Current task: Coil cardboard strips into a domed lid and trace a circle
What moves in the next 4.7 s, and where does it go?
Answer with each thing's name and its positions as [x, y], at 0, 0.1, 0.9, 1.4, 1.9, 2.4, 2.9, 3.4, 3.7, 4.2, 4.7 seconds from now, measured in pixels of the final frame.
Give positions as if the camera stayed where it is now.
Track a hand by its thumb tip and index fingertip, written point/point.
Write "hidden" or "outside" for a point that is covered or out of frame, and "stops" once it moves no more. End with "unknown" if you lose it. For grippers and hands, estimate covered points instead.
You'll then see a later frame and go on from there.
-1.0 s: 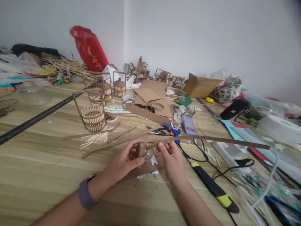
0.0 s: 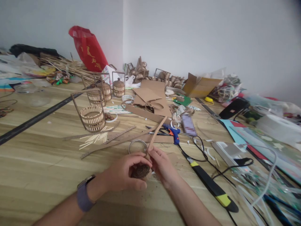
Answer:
coiled corrugated cardboard strip: [140, 170] [140, 171] [136, 152] [138, 155] [137, 155] [134, 155] [134, 158] [135, 161] [135, 166] [136, 171] [138, 168]
left hand: [150, 192]/[153, 169] [151, 195]/[153, 170] [143, 156]/[144, 144] [139, 159]/[147, 149] [141, 160]/[146, 152] [141, 158]/[141, 152] [137, 161]/[137, 154] [137, 163]/[138, 156] [137, 167]/[138, 161] [136, 172]/[139, 167] [140, 170]/[146, 160]
right hand: [148, 148]/[149, 156] [148, 148]/[149, 156] [156, 144]/[158, 145] [152, 148]/[152, 144] [149, 149]/[150, 147] [145, 152]/[146, 150] [143, 155]/[144, 157] [141, 154]/[145, 164] [140, 156]/[144, 167] [140, 159]/[144, 170] [142, 157]/[146, 167]

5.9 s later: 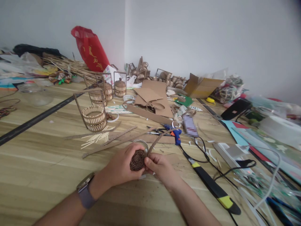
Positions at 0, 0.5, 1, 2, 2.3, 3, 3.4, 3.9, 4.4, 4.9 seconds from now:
coiled corrugated cardboard strip: [138, 160] [139, 163] [141, 158] [140, 166] [141, 156] [141, 160] [142, 150] [141, 151] [143, 155] [143, 159]
left hand: [140, 165]/[144, 150] [139, 169]/[146, 154] [141, 165]/[146, 145] [138, 175]/[148, 160] [142, 164]/[145, 145] [133, 165]/[144, 155] [143, 157]/[137, 134] [141, 149]/[144, 148] [142, 155]/[144, 157] [143, 163]/[142, 166]
right hand: [144, 157]/[148, 169] [147, 155]/[149, 167] [147, 152]/[150, 163] [143, 160]/[153, 167] [144, 151]/[150, 161] [139, 160]/[141, 163] [146, 151]/[148, 157] [144, 152]/[145, 158] [145, 155]/[147, 160] [143, 162]/[144, 163]

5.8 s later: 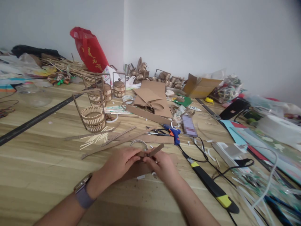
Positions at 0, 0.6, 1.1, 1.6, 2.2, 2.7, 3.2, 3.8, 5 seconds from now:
coiled corrugated cardboard strip: [143, 155] [142, 154] [141, 156] [128, 143] [134, 157] [136, 170] [137, 170] [138, 171] [138, 168]
thin white tape roll: [139, 148] [139, 148] [139, 148] [139, 151] [145, 143] [146, 149] [143, 146] [143, 147] [139, 143]
left hand: [139, 156]/[144, 156] [138, 156]/[144, 142] [141, 162]/[145, 146] [135, 148]/[134, 134] [138, 169]/[143, 149] [137, 190]/[146, 166] [137, 187]/[147, 165] [137, 186]/[146, 164] [137, 179]/[145, 159]
right hand: [143, 156]/[141, 157] [146, 151]/[149, 159] [140, 155]/[146, 163] [151, 151]/[144, 148] [154, 149]/[147, 144] [155, 144]/[151, 144] [152, 145]/[147, 145] [157, 143]/[156, 142] [160, 147]/[155, 140]

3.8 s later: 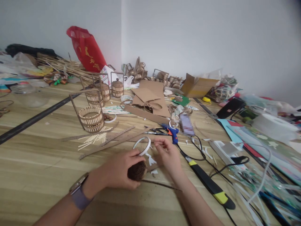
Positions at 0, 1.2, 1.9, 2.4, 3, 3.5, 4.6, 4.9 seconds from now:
coiled corrugated cardboard strip: [137, 171] [137, 167] [138, 168] [140, 170] [137, 157] [137, 158] stops
thin white tape roll: [142, 146] [138, 143] [139, 145] [140, 145] [145, 154] [149, 154] [151, 154] hidden
small piece of white tape: hidden hidden hidden hidden hidden hidden [156, 143] [149, 151]
left hand: [136, 186]/[145, 164] [136, 179]/[143, 159] [137, 179]/[144, 163] [139, 181]/[144, 166] [139, 167]/[142, 148] [139, 165]/[144, 150] [142, 166]/[145, 155] [142, 166]/[145, 155]
right hand: [156, 142]/[154, 142] [158, 146]/[154, 139] [153, 148]/[148, 147] [153, 147]/[151, 150] [150, 150]/[153, 134] [146, 155]/[152, 133] [160, 144]/[155, 138] [152, 152]/[147, 147]

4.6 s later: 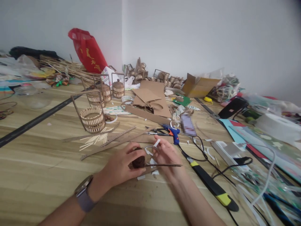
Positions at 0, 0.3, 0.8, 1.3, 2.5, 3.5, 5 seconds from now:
coiled corrugated cardboard strip: [138, 159] [138, 160] [140, 162] [140, 163] [141, 165] [141, 163] [139, 158]
small piece of white tape: [157, 143] [150, 152] [148, 155] [148, 152] [146, 154] hidden hidden
left hand: [143, 167]/[145, 156] [143, 167]/[146, 156] [144, 169]/[148, 158] [144, 169]/[148, 159] [144, 171]/[148, 160] [143, 170]/[143, 159] [136, 163]/[144, 152]
right hand: [160, 144]/[156, 138] [153, 153]/[147, 148] [149, 156]/[145, 149] [146, 158]/[145, 151] [145, 163]/[143, 152] [146, 157]/[143, 153] [147, 154]/[144, 158]

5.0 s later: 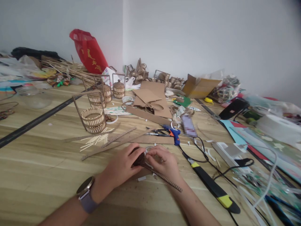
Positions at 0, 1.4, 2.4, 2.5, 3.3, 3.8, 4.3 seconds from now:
coiled corrugated cardboard strip: [140, 159] [139, 158] [140, 159] [141, 159] [136, 153] [137, 154] [139, 152]
left hand: [137, 164]/[145, 153] [138, 163]/[146, 152] [137, 164]/[145, 148] [137, 165]/[146, 148] [138, 159]/[139, 144] [138, 157]/[139, 145] [138, 150]/[141, 142]
right hand: [148, 155]/[145, 159] [149, 153]/[146, 157] [152, 156]/[149, 159] [154, 154]/[151, 157] [154, 149]/[148, 146] [141, 157]/[141, 166] [145, 153]/[142, 158]

